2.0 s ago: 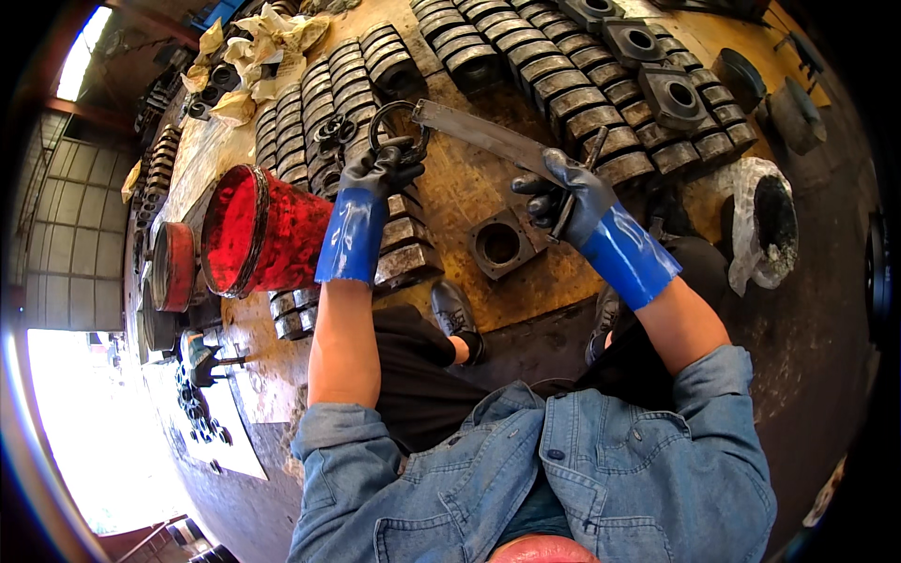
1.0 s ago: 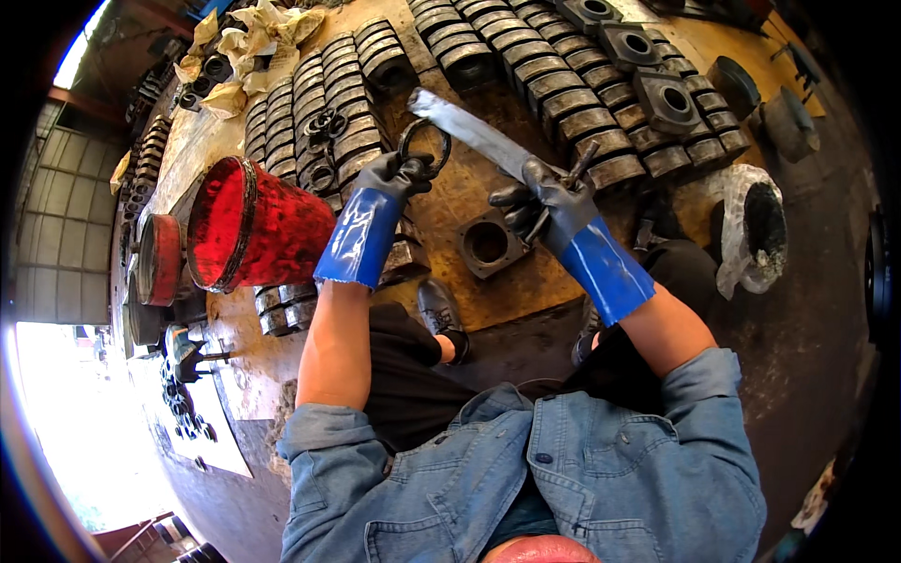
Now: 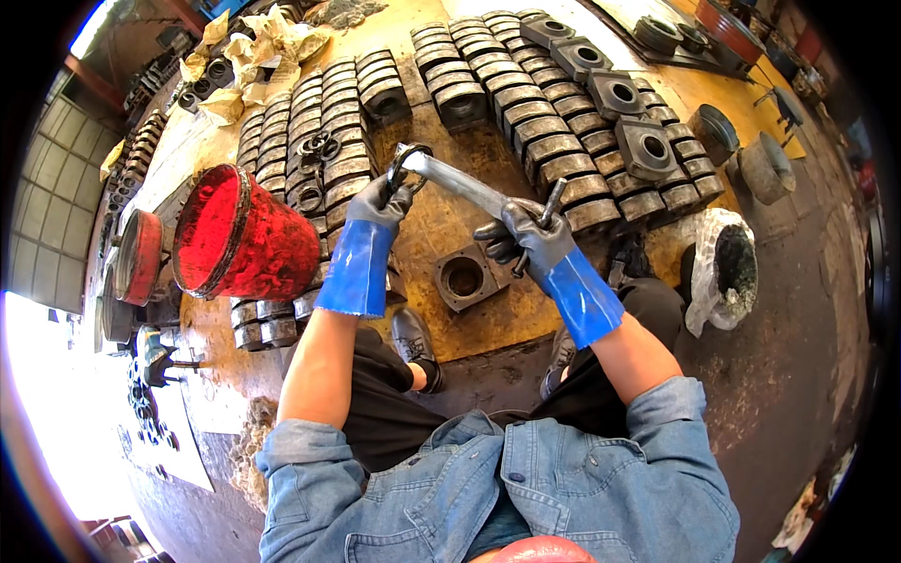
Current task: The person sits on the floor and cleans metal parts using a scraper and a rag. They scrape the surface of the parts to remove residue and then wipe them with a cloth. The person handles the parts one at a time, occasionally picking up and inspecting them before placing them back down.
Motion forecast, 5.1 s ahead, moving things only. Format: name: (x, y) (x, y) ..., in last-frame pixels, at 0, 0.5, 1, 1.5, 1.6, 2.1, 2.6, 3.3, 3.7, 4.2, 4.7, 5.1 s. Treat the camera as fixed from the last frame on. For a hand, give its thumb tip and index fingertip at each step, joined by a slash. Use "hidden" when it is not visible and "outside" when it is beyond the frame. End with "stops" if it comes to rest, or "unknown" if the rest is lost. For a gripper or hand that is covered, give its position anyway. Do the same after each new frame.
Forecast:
long flat metal scraper with crossbar handle: (467, 186) (463, 194) (452, 216) (438, 228) (440, 226) (447, 194) (449, 182) (453, 180) (462, 170) (460, 175) (470, 162) (470, 183)
black metal ring: (410, 169) (417, 167) (419, 186) (402, 196) (405, 194) (322, 153) (344, 151) (362, 136) (379, 143) (387, 161) (383, 166) (392, 167)
left hand: (407, 191)/(407, 177) (368, 173)/(345, 158) (398, 167)/(392, 174) (396, 184)/(386, 179) (399, 184)/(388, 179) (339, 188)/(332, 168) (340, 172)/(343, 160) (351, 157)/(355, 141) (369, 159)/(373, 146) (379, 166)/(386, 159) (372, 183)/(377, 173) (376, 187)/(379, 168)
right hand: (510, 204)/(492, 206) (490, 214)/(478, 210) (468, 237)/(462, 239) (479, 258)/(464, 239) (483, 254)/(469, 237) (491, 237)/(481, 212) (503, 209)/(487, 212) (504, 208)/(485, 207) (515, 200)/(490, 202) (512, 201)/(497, 205) (522, 194)/(499, 197) (507, 208)/(486, 211)

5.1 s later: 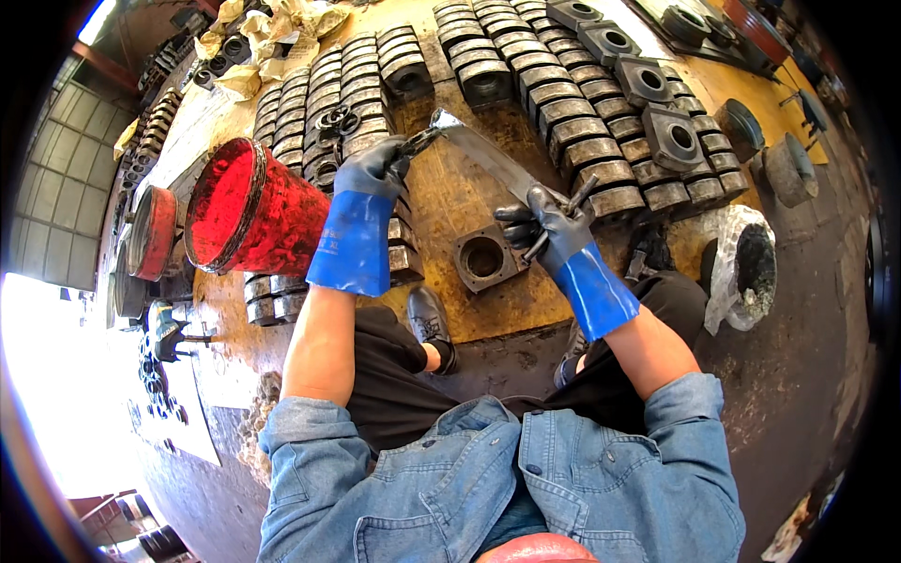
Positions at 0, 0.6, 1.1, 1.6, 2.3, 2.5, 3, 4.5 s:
long flat metal scraper with crossbar handle: (497, 162) (473, 163) (489, 141) (482, 134) (487, 149) (484, 163) (478, 162) (507, 220)
black metal ring: (417, 142) (417, 159) (411, 151) (346, 137) (375, 141) (382, 140) (452, 147) (398, 188)
left hand: (399, 162)/(403, 142) (408, 167)/(410, 165) (398, 155)/(403, 155) (361, 142)/(390, 122) (365, 151)/(391, 168) (367, 163)/(409, 158) (415, 176)/(430, 179) (392, 192)/(388, 209)
right hand: (534, 189)/(512, 192) (519, 203)/(503, 198) (542, 179)/(524, 182) (560, 177)/(532, 174) (565, 178)/(530, 179) (557, 181)/(528, 186) (549, 185)/(522, 187) (522, 237)/(517, 210)

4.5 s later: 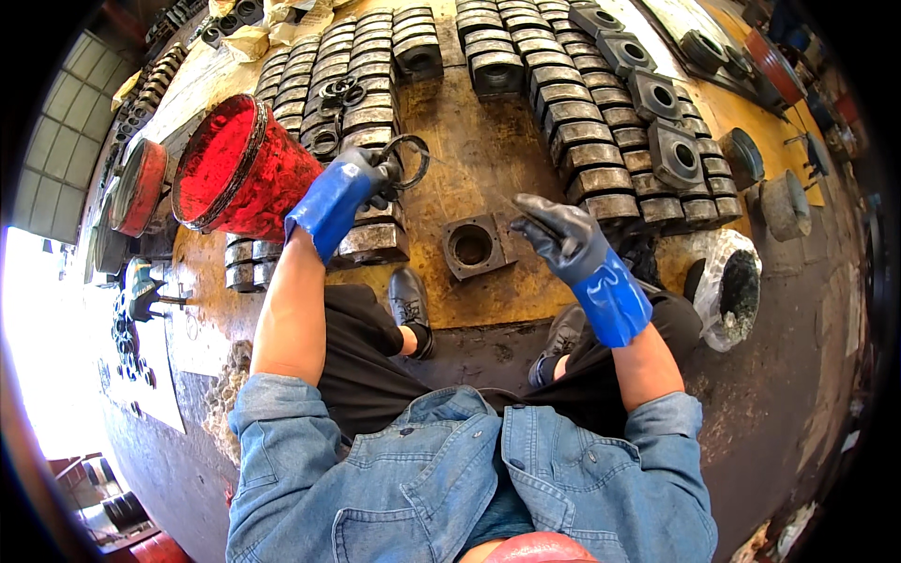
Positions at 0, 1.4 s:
long flat metal scraper with crossbar handle: (512, 208) (475, 184)

